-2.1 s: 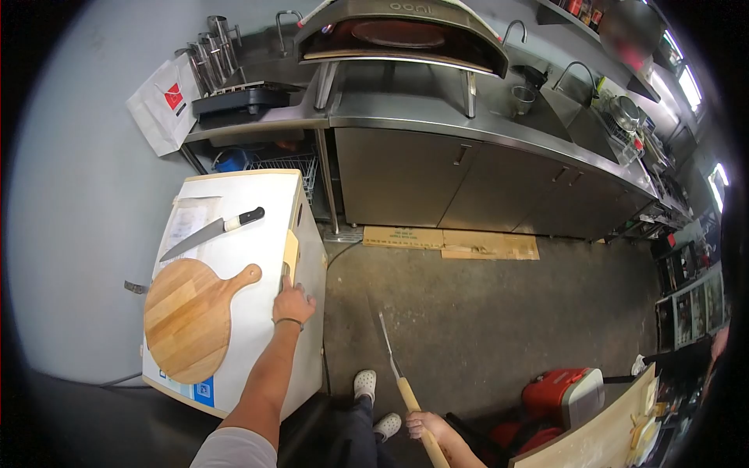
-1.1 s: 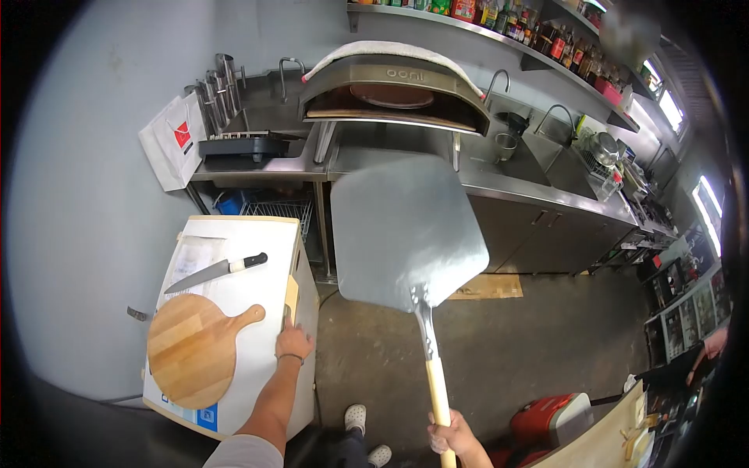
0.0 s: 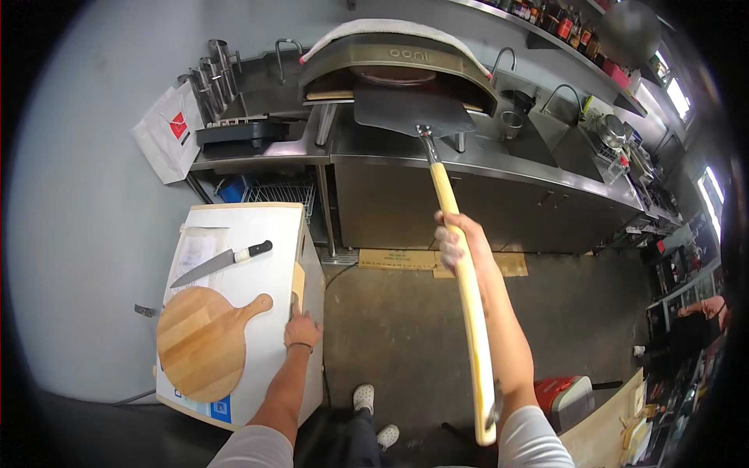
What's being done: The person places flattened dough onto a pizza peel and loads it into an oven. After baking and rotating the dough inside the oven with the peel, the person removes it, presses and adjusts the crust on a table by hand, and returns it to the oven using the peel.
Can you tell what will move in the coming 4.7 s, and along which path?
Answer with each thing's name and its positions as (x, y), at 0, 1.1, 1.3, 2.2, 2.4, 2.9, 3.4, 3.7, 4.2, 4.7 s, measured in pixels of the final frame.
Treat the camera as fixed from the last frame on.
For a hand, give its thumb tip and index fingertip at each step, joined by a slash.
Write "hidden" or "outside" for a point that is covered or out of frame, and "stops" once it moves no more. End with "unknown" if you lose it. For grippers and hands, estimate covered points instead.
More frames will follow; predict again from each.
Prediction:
metal pizza peel with wooden handle: (437, 166) (396, 149) (367, 133) (421, 197) (424, 158) (428, 154) (443, 206) (439, 155) (446, 169) (430, 121)
round metal pan with pizza dough: (394, 75) (380, 74) (386, 72) (402, 91) (401, 83) (400, 74) (395, 84) (391, 73) stops
right hand: (448, 214)/(442, 215) (387, 189)/(390, 192) (342, 163)/(346, 169) (429, 246)/(428, 255) (429, 195)/(429, 203) (437, 188)/(437, 197) (454, 258)/(455, 267) (451, 190)/(450, 201) (475, 223)/(463, 231) (478, 155)/(462, 168)

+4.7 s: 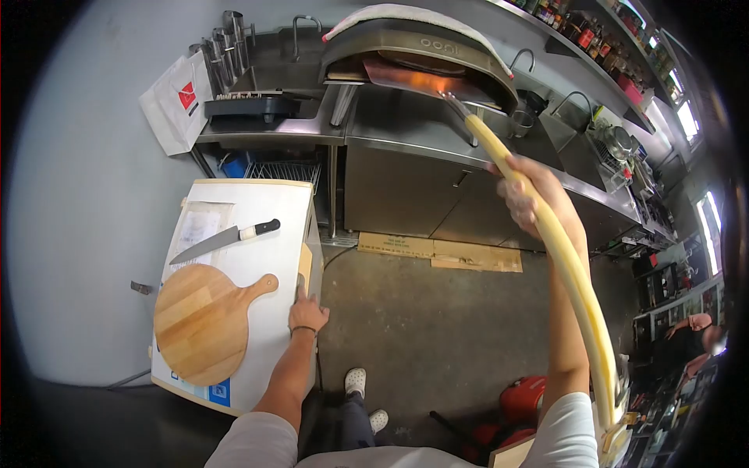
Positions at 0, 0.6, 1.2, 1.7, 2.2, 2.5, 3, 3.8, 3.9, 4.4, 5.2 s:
metal pizza peel with wooden handle: (472, 119) (499, 223) (453, 352) (457, 374) (482, 283) (490, 250) (498, 178) (484, 174) (486, 201) (425, 353) (407, 409)
right hand: (513, 158)/(497, 168) (539, 298)/(517, 294) (456, 397)/(454, 395) (449, 435)/(452, 429) (473, 369)/(475, 372) (490, 338)/(490, 345) (531, 238)/(512, 241) (510, 242)/(498, 244) (506, 278)/(496, 278) (421, 394)/(423, 394) (404, 429)/(414, 431)

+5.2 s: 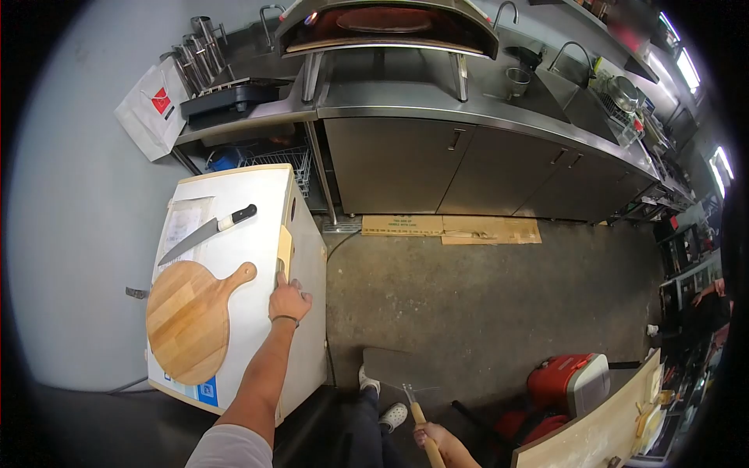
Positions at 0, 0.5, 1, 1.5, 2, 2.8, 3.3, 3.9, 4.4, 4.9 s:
metal pizza peel with wooden handle: (414, 405) (414, 392) (412, 392) (407, 388) (410, 389) (425, 371) (464, 306) (490, 156) (429, 64) (373, 86)
right hand: (412, 428)/(423, 430) (413, 419)/(421, 419) (411, 417)/(417, 418) (406, 415)/(414, 416) (409, 414)/(419, 415) (427, 419)/(432, 416) (459, 381)/(463, 373) (503, 246)/(503, 245) (444, 107)/(450, 110) (354, 139)/(362, 141)

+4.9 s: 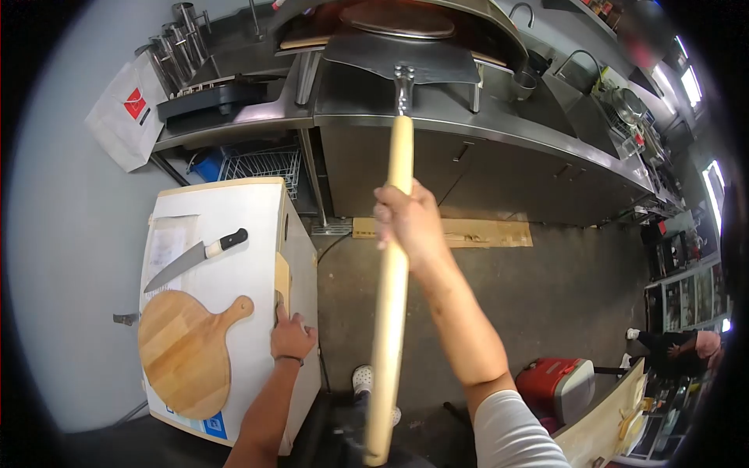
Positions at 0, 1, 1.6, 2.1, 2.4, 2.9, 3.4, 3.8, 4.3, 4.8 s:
metal pizza peel with wooden handle: (403, 118) (479, 256) (554, 282) (563, 261) (552, 276) (566, 249) (547, 190) (565, 223) (563, 150) (457, 61)
right hand: (377, 187)/(386, 190) (482, 354)/(480, 340) (551, 377)/(550, 359) (561, 360)/(561, 344) (551, 376)/(551, 358) (570, 346)/(568, 328) (568, 314)/(562, 290) (573, 322)/(570, 306) (589, 234)/(585, 229) (471, 107)/(473, 112)

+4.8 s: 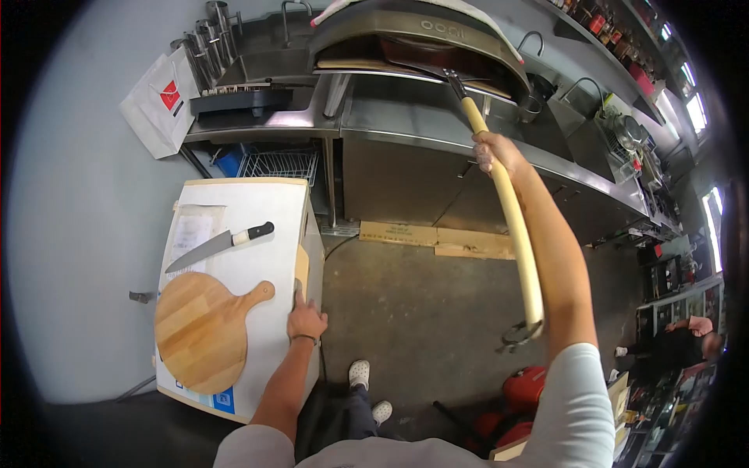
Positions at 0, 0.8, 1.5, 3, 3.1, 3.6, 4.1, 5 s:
metal pizza peel with wooden handle: (467, 101) (448, 162) (363, 105) (407, 403) (403, 403) (395, 391) (414, 394) (403, 384)
right hand: (475, 140)/(476, 144) (445, 219)/(445, 217) (322, 138)/(326, 143) (412, 426)/(415, 428) (408, 425)/(412, 428) (398, 417)/(404, 420) (415, 419)/(416, 419) (404, 410)/(406, 411)

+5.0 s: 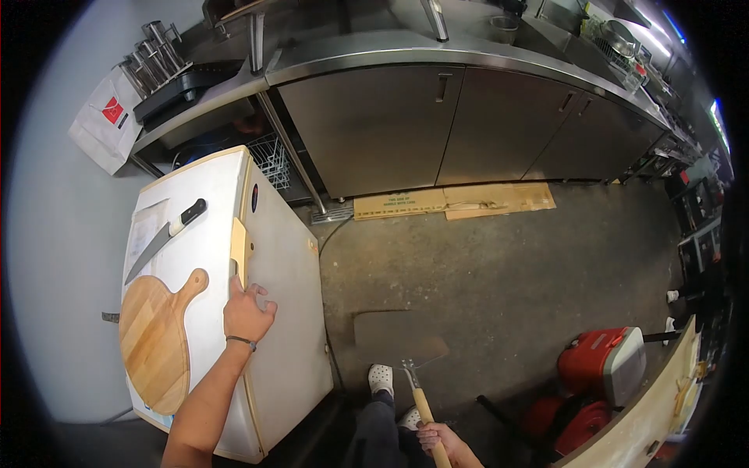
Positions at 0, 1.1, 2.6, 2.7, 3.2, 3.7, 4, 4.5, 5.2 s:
metal pizza peel with wooden handle: (418, 391) (445, 352) (455, 412) (456, 414) (518, 368) (518, 351) (519, 359) (510, 336) (525, 56)
right hand: (423, 427)/(426, 428) (443, 430)/(446, 426) outside outside (506, 445)/(515, 437) (511, 434)/(514, 432) (513, 440)/(520, 429) (495, 457)/(503, 446) (595, 236)/(606, 248)

